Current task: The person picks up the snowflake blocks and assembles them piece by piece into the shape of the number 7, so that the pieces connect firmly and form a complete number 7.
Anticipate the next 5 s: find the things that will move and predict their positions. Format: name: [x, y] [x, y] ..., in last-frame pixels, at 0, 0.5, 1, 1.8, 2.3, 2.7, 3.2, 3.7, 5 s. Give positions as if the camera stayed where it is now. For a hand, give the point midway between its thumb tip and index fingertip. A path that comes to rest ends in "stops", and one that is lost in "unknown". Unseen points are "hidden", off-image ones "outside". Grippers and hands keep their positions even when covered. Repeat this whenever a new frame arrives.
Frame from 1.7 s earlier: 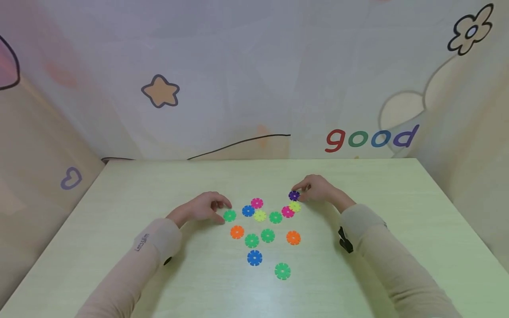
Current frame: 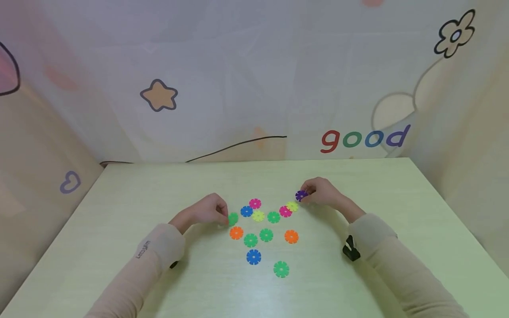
green snowflake block: [233, 219] [234, 219] [234, 218] [240, 216] [244, 215] [249, 218] [251, 218] [254, 221] [248, 223]
purple snowflake block: [301, 196] [300, 199] [291, 209] [281, 213] [275, 216] [273, 216] [270, 219] [268, 220] [262, 224]
left hand: [232, 217] [239, 209] [238, 212] [247, 211] [250, 212] [254, 212] [257, 213] [260, 216] [257, 221]
right hand: [300, 194] [299, 199] [290, 208] [281, 214] [276, 216] [273, 217] [269, 219] [269, 222] [275, 225]

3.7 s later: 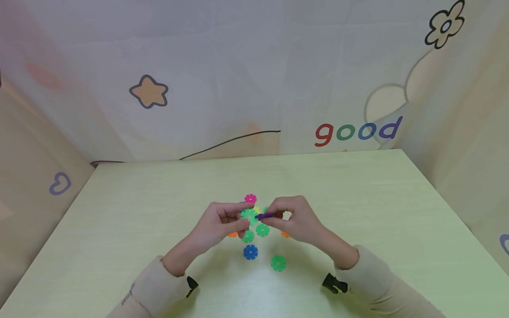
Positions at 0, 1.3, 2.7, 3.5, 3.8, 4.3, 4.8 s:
green snowflake block: [250, 216] [244, 219] [240, 217] stops
purple snowflake block: [264, 216] [258, 220] [254, 217] stops
orange snowflake block: [285, 234] [285, 234] [285, 234] [288, 230] [289, 230] [289, 226] [287, 221]
left hand: [256, 211] [253, 217] [248, 214] stops
right hand: [265, 217] [271, 220] [290, 223] [290, 226] [288, 224] [286, 220] [286, 218]

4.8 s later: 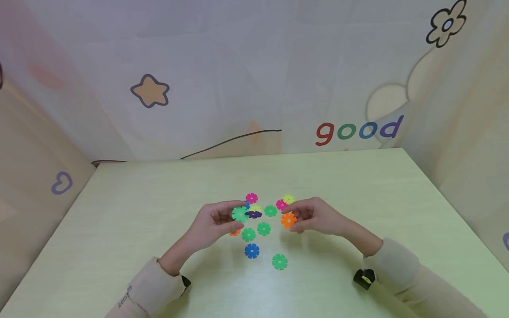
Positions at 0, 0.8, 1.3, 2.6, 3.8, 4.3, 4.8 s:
orange snowflake block: [289, 220] [283, 212] [277, 210] [268, 212] [265, 216] stops
left hand: [248, 212] [248, 210] [250, 209] [252, 208] [259, 214] stops
right hand: [287, 217] [281, 210] [277, 209] [267, 207] [264, 213] [274, 212] [286, 202]

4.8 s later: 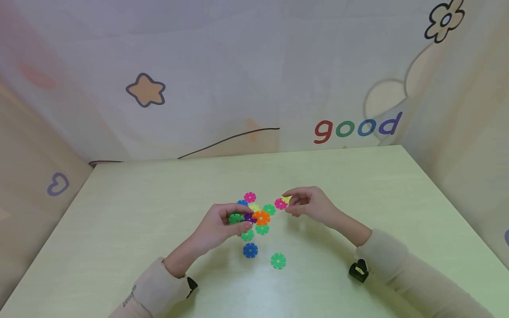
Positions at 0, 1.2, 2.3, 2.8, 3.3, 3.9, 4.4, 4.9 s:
yellow snowflake block: [286, 199] [286, 199] [289, 197] [289, 201] [289, 207] [287, 208] [281, 212] [279, 214]
right hand: [285, 200] [287, 194] [289, 196] [289, 200] [289, 206] [287, 207] [282, 210] [279, 212]

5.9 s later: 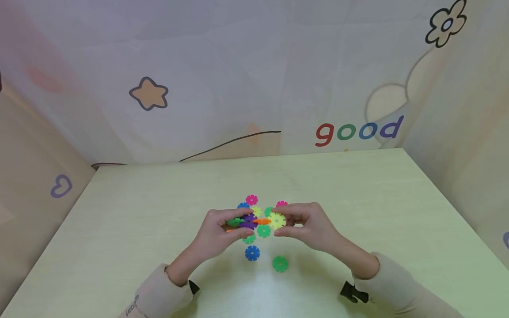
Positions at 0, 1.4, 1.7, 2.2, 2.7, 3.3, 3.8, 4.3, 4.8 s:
green snowflake block: [235, 223] [235, 227] [237, 227] [231, 224] [227, 219] [224, 216] stops
purple snowflake block: [249, 222] [250, 225] [251, 225] [246, 222] [241, 216] stops
orange snowflake block: [262, 222] [263, 224] [264, 224] [259, 222] [253, 214] stops
yellow snowflake block: [277, 221] [276, 223] [277, 223] [272, 221] [266, 214] stops
left hand: [257, 218] [258, 223] [259, 222] [254, 220] [250, 215] stops
right hand: [274, 219] [273, 222] [274, 220] [279, 219] [283, 234] [280, 252] [278, 256] [281, 257] [285, 252]

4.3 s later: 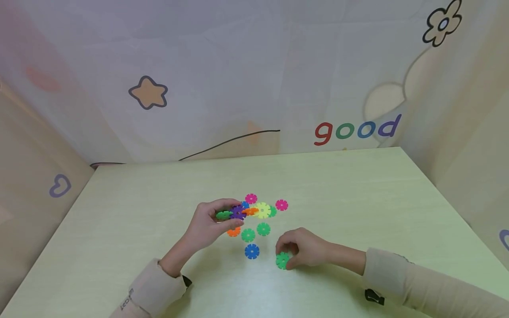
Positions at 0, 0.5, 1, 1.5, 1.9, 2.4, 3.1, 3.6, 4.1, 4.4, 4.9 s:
purple snowflake block: [238, 213] [238, 212] [238, 212] [239, 212] [240, 213] [240, 214] [241, 214] [237, 222] [234, 224] [235, 223] [240, 220]
orange snowflake block: [251, 211] [251, 211] [251, 211] [252, 212] [252, 212] [253, 214] [254, 214] [250, 220] [249, 222] [248, 220] [251, 217]
yellow snowflake block: [262, 210] [263, 211] [263, 210] [264, 211] [264, 212] [265, 213] [265, 214] [263, 219] [262, 223] [263, 221] [264, 214]
green snowflake block: [283, 261] [283, 256] [282, 248] [283, 235] [284, 223] [284, 214] [279, 212] [276, 217] [274, 221] [275, 218] [275, 210]
left hand: [246, 210] [246, 210] [246, 210] [247, 210] [248, 211] [248, 213] [250, 211] [256, 217] [254, 220] [255, 218] [254, 215]
right hand: [281, 255] [284, 250] [284, 242] [285, 230] [285, 220] [285, 211] [281, 212] [278, 218] [276, 221] [276, 219] [277, 210]

